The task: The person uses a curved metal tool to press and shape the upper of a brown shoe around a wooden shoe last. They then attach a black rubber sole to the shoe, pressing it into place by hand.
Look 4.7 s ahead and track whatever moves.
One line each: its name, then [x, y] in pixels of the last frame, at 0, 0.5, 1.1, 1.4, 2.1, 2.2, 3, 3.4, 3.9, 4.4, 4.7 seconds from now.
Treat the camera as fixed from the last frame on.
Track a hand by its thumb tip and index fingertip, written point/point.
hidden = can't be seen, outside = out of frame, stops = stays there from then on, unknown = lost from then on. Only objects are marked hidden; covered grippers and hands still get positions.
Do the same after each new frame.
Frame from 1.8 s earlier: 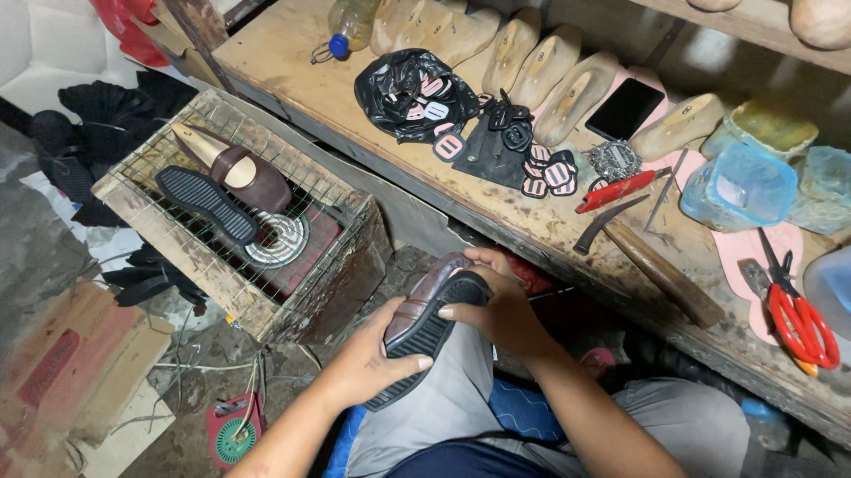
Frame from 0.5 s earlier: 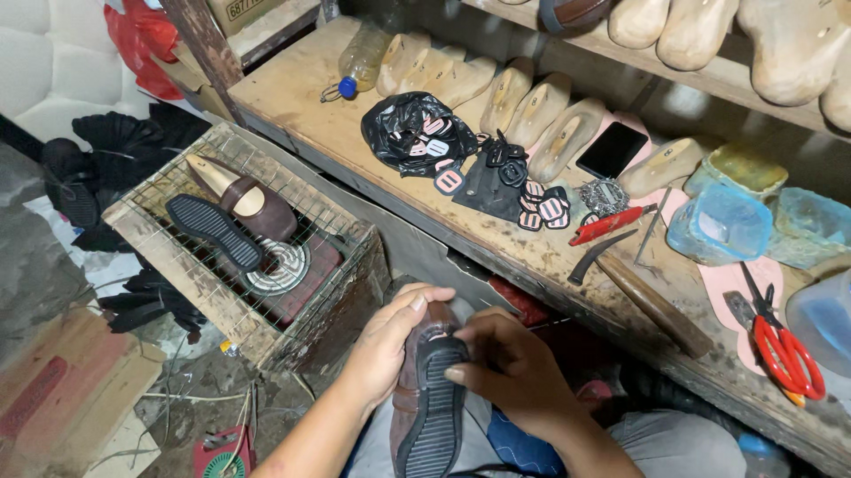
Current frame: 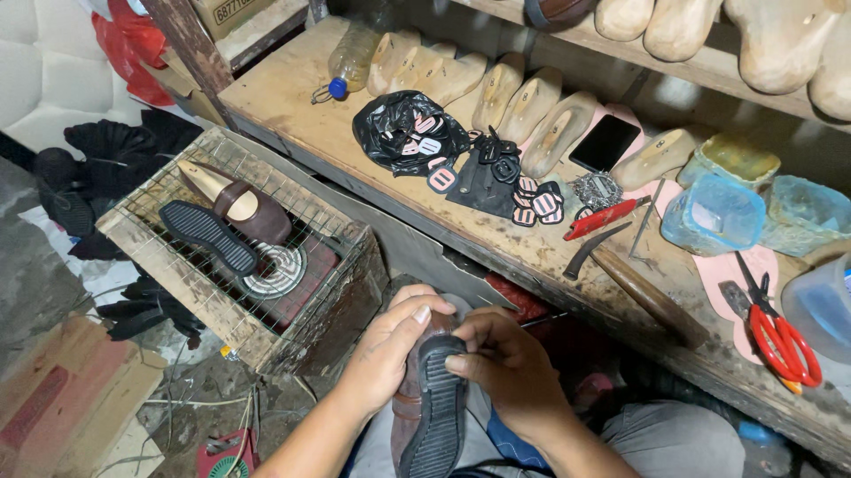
brown shoe with black rubber sole: [431, 398] [429, 406] [407, 337] [403, 329] [389, 342] [387, 341] [396, 359] [375, 368] [417, 351] [438, 356] [456, 358]
left hand: [424, 314]/[447, 317] [432, 361]/[442, 321] [410, 348]/[395, 300] [407, 345]/[399, 301] [385, 356]/[375, 323] [382, 357]/[367, 324] [389, 369]/[385, 352] [367, 389]/[358, 338] [420, 363]/[411, 327] [432, 364]/[428, 341] [450, 372]/[446, 354]
right hand: [452, 367]/[460, 345] [445, 369]/[452, 348] [419, 351]/[418, 308] [416, 345]/[422, 322] [398, 373]/[408, 321] [391, 373]/[407, 326] [401, 381]/[414, 351] [380, 393]/[394, 349] [427, 364]/[423, 344] [445, 362]/[440, 347] [462, 371]/[470, 335]

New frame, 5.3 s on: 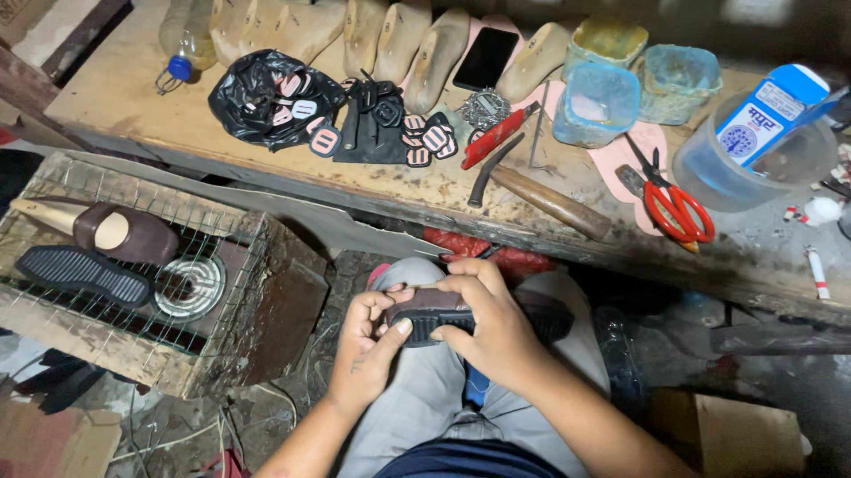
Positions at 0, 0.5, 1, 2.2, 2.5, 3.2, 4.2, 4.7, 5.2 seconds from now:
brown shoe with black rubber sole: [445, 315] [441, 317] [450, 315] [421, 310] [417, 309] [454, 325] [453, 324] [463, 324] [464, 325]
left hand: [405, 326]/[394, 306] [410, 328]/[410, 303] [420, 327]/[407, 300] [422, 327]/[407, 284] [416, 324]/[406, 288] [429, 345]/[435, 302] [451, 322]/[447, 291] [449, 322]/[442, 302] [451, 330]/[441, 310]
right hand: [438, 336]/[440, 286] [440, 328]/[450, 313] [464, 334]/[474, 302] [419, 315]/[418, 294] [430, 308]/[430, 276] [473, 336]/[477, 311] [467, 323]/[468, 311] [477, 336]/[485, 304] [471, 328]/[502, 297]

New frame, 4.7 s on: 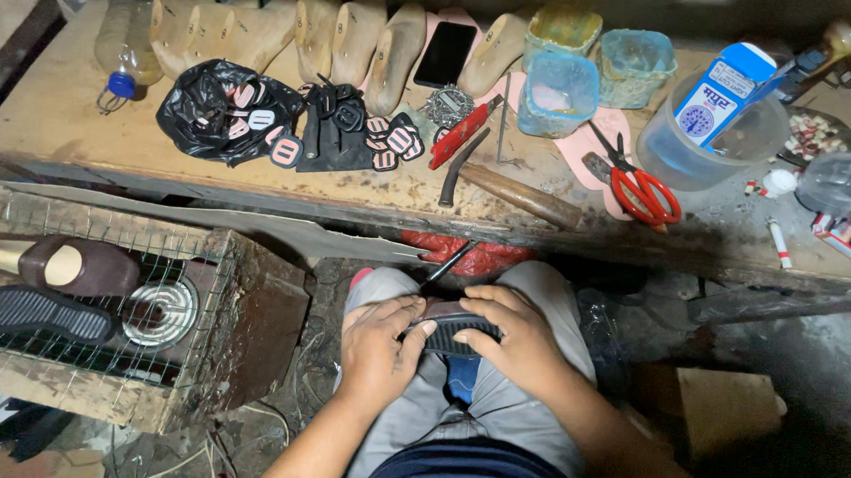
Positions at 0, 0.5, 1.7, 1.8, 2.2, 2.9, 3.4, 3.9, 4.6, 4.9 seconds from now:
left hand: [431, 326]/[422, 306] [433, 333]/[422, 314] [416, 365]/[404, 318] [431, 364]/[422, 320] [432, 349]/[430, 335] [427, 368]/[433, 359] [431, 352]/[432, 328] [431, 346]/[434, 326] [427, 353]/[437, 321] [443, 360]/[445, 327]
right hand: [460, 337]/[466, 304] [455, 329]/[482, 294] [487, 358]/[471, 315] [486, 360]/[470, 313] [456, 362]/[459, 336] [448, 374]/[446, 360] [450, 356]/[453, 310] [454, 340]/[459, 328] [472, 366]/[476, 327] [466, 354]/[475, 335]

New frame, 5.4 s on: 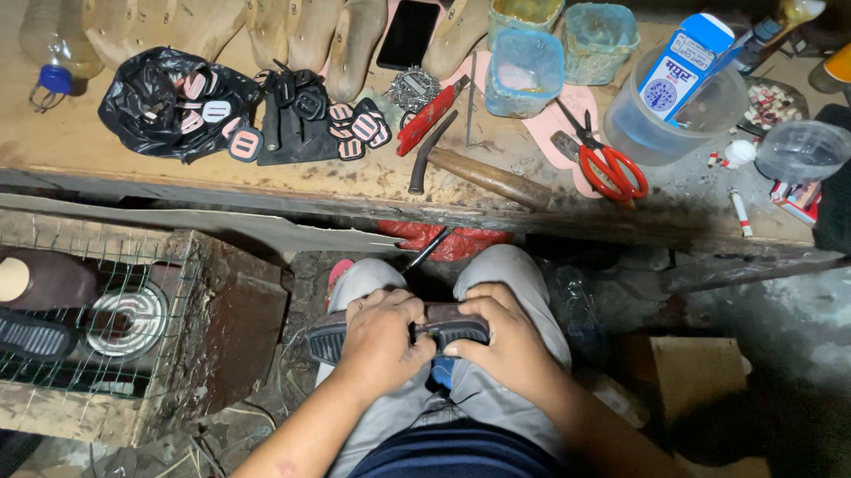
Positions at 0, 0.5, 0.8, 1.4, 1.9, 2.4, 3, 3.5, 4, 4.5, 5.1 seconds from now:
brown shoe with black rubber sole: [432, 329] [430, 328] [429, 328] [398, 334] [392, 331] [387, 333] [380, 332] [387, 331] [390, 335] [391, 338] [398, 334]
left hand: [426, 343]/[422, 322] [423, 349]/[417, 330] [426, 342]/[418, 326] [383, 345]/[380, 324] [358, 350]/[338, 299] [370, 360]/[349, 318] [365, 360]/[355, 317] [372, 350]/[363, 325] [372, 330]/[359, 327] [371, 337]/[363, 315] [392, 344]/[382, 323]
right hand: [449, 350]/[464, 306] [454, 344]/[473, 321] [457, 345]/[460, 309] [416, 353]/[412, 320] [400, 358]/[410, 326] [390, 357]/[387, 325] [402, 350]/[393, 322] [406, 350]/[405, 323] [389, 334]/[396, 321] [396, 352]/[402, 317] [404, 343]/[414, 325]

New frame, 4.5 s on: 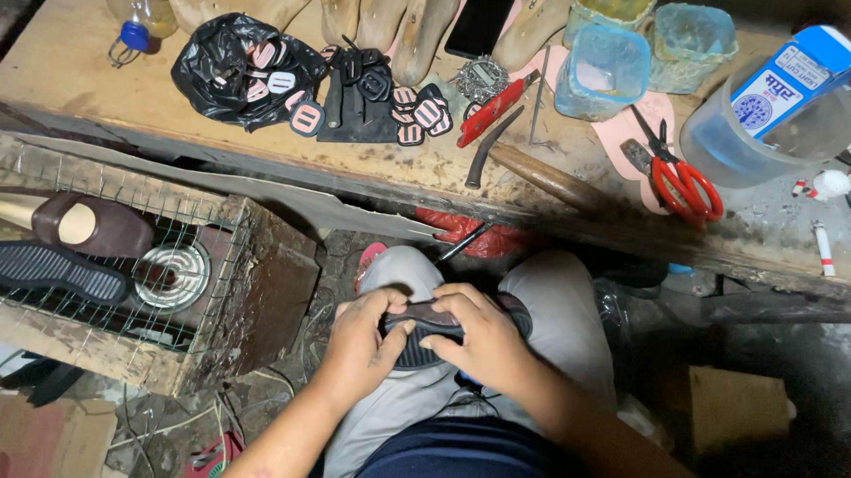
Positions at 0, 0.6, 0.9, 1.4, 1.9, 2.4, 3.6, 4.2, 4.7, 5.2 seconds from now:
brown shoe with black rubber sole: [425, 329] [432, 327] [439, 317] [423, 330] [422, 322] [433, 311] [425, 330] [417, 327] [420, 332] [386, 327]
left hand: [405, 325]/[400, 303] [426, 335]/[418, 313] [431, 328]/[420, 312] [393, 348]/[387, 307] [431, 348]/[421, 287] [447, 334]/[445, 275] [431, 353]/[428, 302] [402, 337]/[400, 303] [398, 342]/[398, 323] [402, 347]/[359, 286]
right hand: [428, 344]/[438, 310] [438, 336]/[450, 320] [440, 330]/[453, 302] [442, 346]/[451, 312] [431, 337]/[414, 299] [443, 323]/[452, 304] [423, 340]/[442, 320] [423, 334]/[422, 313] [416, 343]/[415, 311] [426, 343]/[420, 301]

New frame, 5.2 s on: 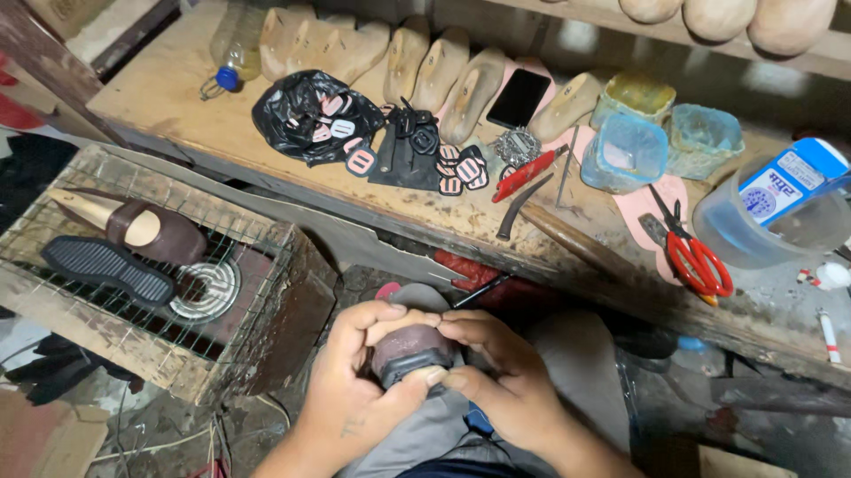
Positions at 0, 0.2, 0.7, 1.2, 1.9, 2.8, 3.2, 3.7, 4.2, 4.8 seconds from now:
brown shoe with black rubber sole: [415, 356] [412, 346] [450, 333] [482, 350] [499, 361] [483, 360] [474, 348] [458, 347] [456, 348] [487, 350]
left hand: [429, 376]/[398, 313] [434, 366]/[402, 297] [444, 377]/[417, 310] [493, 369]/[491, 319] [522, 370]/[520, 335] [443, 392]/[438, 325] [423, 370]/[414, 324] [445, 373]/[435, 326] [441, 372]/[430, 332] [446, 363]/[432, 329]
right hand: [449, 377]/[447, 336] [447, 370]/[441, 332] [480, 331]/[474, 287] [530, 354]/[526, 328] [528, 371]/[537, 360] [542, 374]/[536, 342] [518, 375]/[525, 318] [456, 366]/[459, 342] [451, 360]/[467, 327] [556, 256]/[570, 225]

